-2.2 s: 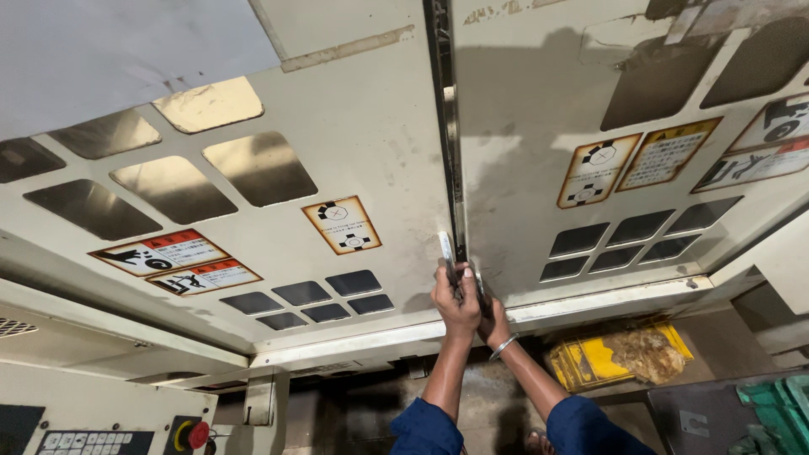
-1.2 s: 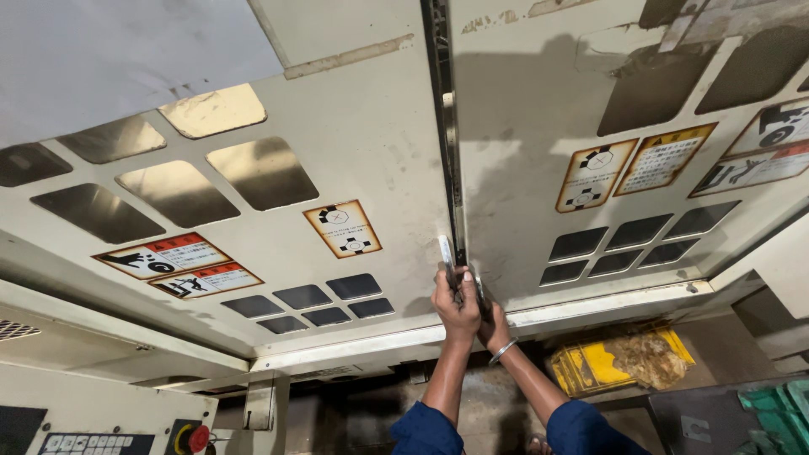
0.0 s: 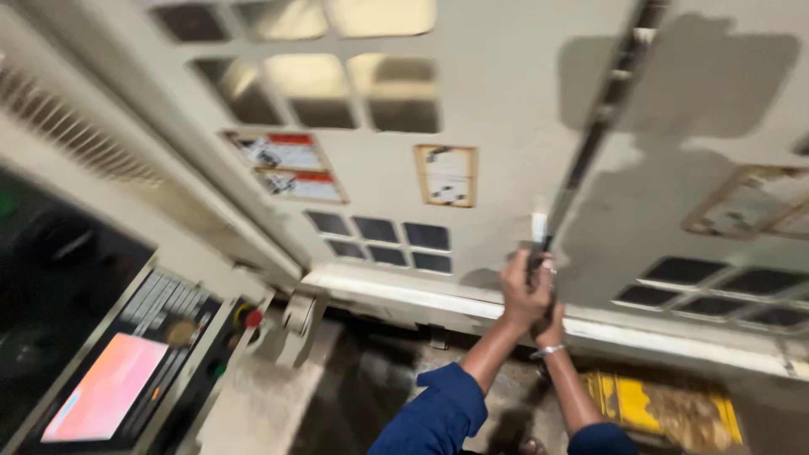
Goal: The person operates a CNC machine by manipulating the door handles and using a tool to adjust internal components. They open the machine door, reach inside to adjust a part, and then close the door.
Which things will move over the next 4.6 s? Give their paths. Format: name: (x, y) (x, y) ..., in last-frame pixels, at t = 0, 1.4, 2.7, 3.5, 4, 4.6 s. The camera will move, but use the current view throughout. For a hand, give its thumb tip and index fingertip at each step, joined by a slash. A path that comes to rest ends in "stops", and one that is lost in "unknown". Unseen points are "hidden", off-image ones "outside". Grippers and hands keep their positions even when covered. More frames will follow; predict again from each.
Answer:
right hand: (524, 295)/(526, 279) (534, 282)/(545, 264) (528, 301)/(534, 288) (527, 298)/(534, 287) stops

